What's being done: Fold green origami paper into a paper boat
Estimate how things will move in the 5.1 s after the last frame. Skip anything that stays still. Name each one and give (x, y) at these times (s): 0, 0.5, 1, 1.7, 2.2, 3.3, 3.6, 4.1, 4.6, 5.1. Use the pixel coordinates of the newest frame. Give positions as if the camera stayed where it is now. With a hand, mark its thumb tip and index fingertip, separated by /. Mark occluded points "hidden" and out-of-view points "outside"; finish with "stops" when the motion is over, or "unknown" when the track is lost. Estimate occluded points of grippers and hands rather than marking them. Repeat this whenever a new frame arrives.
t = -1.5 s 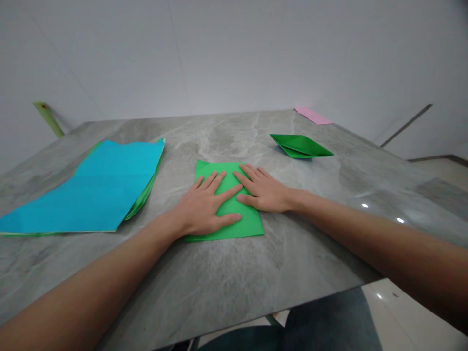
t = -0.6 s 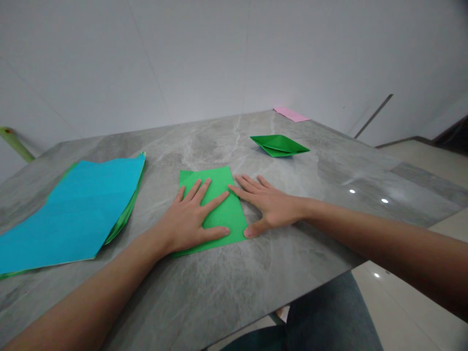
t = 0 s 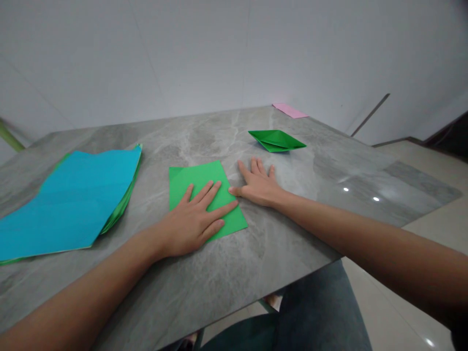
green origami paper sheet: (203, 198) (203, 200) (207, 200) (201, 199) (206, 203) (206, 201) (207, 212) (211, 207) (207, 217) (210, 220)
left hand: (222, 221)/(233, 202) (224, 223)/(241, 209) (225, 224)/(244, 210) (214, 206)/(208, 183) (218, 211)/(215, 185) (190, 178)/(196, 184) (177, 168)/(177, 187) (184, 172)/(183, 189) (173, 168)/(174, 176) (170, 166)/(164, 187)
right hand: (229, 188)/(239, 161) (222, 173)/(233, 151) (217, 159)/(227, 147) (222, 171)/(223, 157) (217, 183)/(217, 184) (215, 170)/(223, 180) (214, 183)/(224, 193) (215, 168)/(225, 182) (216, 170)/(231, 187) (222, 161)/(243, 176)

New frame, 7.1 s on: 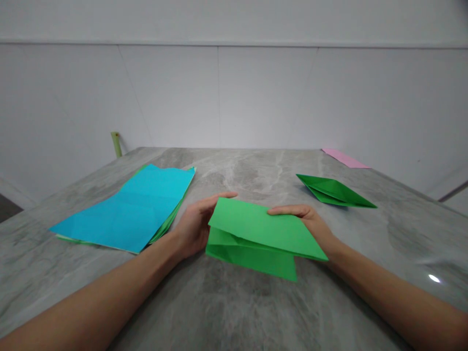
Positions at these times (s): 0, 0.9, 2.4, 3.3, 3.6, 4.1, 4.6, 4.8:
green origami paper sheet: (257, 235) (252, 233) (256, 228) (250, 226) (256, 237) (254, 232) (257, 233) (259, 235)
left hand: (225, 201)/(236, 197) (247, 242)/(250, 216) (251, 244)/(252, 218) (246, 241)/(239, 214) (259, 262)/(255, 225) (255, 241)/(243, 209) (246, 242)/(241, 214) (248, 255)/(247, 221)
right hand: (274, 220)/(268, 215) (244, 236)/(243, 211) (262, 222)/(254, 206) (254, 227)/(254, 206) (259, 243)/(246, 218) (251, 231)/(249, 208) (254, 231)/(261, 204) (258, 225)/(260, 203)

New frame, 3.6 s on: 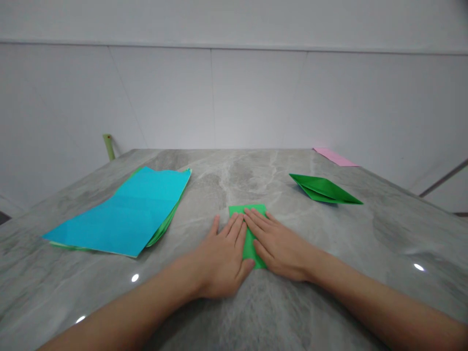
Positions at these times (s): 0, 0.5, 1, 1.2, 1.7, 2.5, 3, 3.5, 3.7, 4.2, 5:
green origami paper sheet: (252, 235) (250, 231) (253, 231) (255, 233) (259, 238) (261, 238) (259, 237) (256, 238) (257, 238) (257, 237) (260, 242)
left hand: (255, 259)/(251, 224) (251, 239)/(239, 209) (242, 241)/(238, 213) (244, 252)/(243, 221) (247, 247)/(249, 231) (248, 242)/(245, 216) (247, 231)/(236, 208) (245, 228)/(240, 207) (243, 237)/(238, 213) (252, 279)/(245, 275) (254, 247)/(240, 214)
right hand: (254, 241)/(242, 217) (247, 230)/(245, 207) (250, 230)/(256, 203) (254, 224)/(255, 203) (261, 214)/(261, 206) (257, 223)/(256, 209) (257, 220)/(256, 216) (245, 225)/(238, 209) (246, 224)/(239, 209) (246, 224)/(239, 209) (256, 224)/(247, 212)

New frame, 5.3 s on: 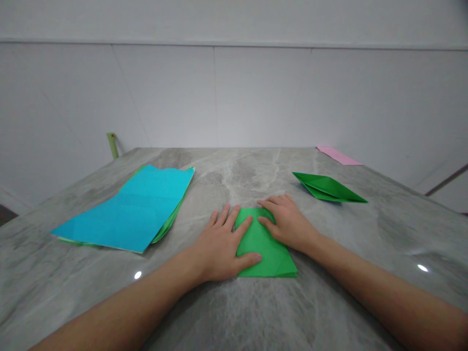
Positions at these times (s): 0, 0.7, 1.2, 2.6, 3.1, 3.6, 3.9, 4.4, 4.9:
left hand: (262, 259)/(251, 218) (261, 257)/(242, 214) (258, 253)/(238, 211) (257, 263)/(235, 206) (256, 253)/(236, 208) (253, 250)/(237, 208) (252, 250)/(241, 210) stops
right hand: (261, 218)/(257, 206) (260, 223)/(259, 226) (263, 222)/(245, 219) (252, 237)/(233, 225) (257, 232)/(240, 221) (255, 233)/(239, 221) (253, 236)/(236, 221) (251, 240)/(235, 226) (256, 245)/(236, 235)

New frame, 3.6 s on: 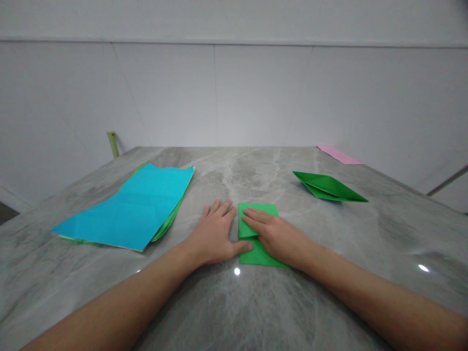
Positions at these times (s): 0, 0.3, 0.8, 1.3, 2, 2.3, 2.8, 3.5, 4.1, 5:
green origami paper sheet: (262, 233) (262, 233) (261, 233) (262, 234) (261, 234) (261, 234) (262, 235) (262, 235) (270, 246) (273, 253)
left hand: (252, 248)/(237, 207) (251, 248)/(240, 209) (251, 248)/(242, 210) (252, 248)/(241, 211) (244, 245)/(241, 210) (242, 229)/(241, 211) (241, 231)/(240, 212) (241, 230)/(237, 206) (250, 245)/(237, 205) (248, 251)/(244, 215)
right hand: (255, 232)/(239, 220) (253, 235)/(236, 220) (251, 239)/(235, 225) (255, 244)/(236, 234) (259, 249)/(236, 245) (264, 248)/(236, 244) (267, 253)/(237, 246) (252, 242)/(245, 241) (254, 242)/(247, 240) (256, 233)/(246, 217)

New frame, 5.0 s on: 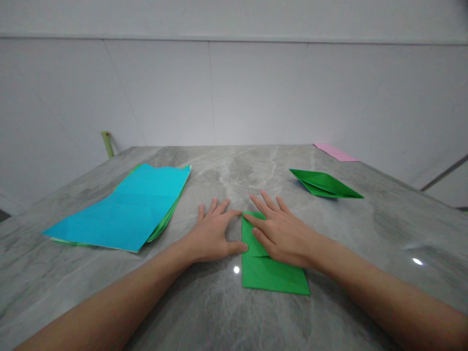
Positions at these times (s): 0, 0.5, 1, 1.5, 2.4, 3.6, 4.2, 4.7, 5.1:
green origami paper sheet: (270, 251) (262, 237) (264, 238) (265, 237) (264, 236) (264, 236) (265, 235) (268, 238) (268, 238)
left hand: (245, 249)/(241, 213) (238, 233)/(240, 207) (239, 238)/(245, 210) (239, 235)/(242, 209) (241, 235)/(244, 210) (241, 235)/(247, 213) (246, 237)/(248, 214) (248, 241)/(258, 222) (249, 240)/(256, 219)
right hand: (253, 231)/(243, 216) (248, 218)/(238, 204) (247, 217)/(238, 205) (251, 219)/(241, 208) (265, 229)/(280, 243) (284, 223)/(302, 231) (249, 229)/(245, 219) (263, 224)/(273, 238) (273, 231)/(293, 240)

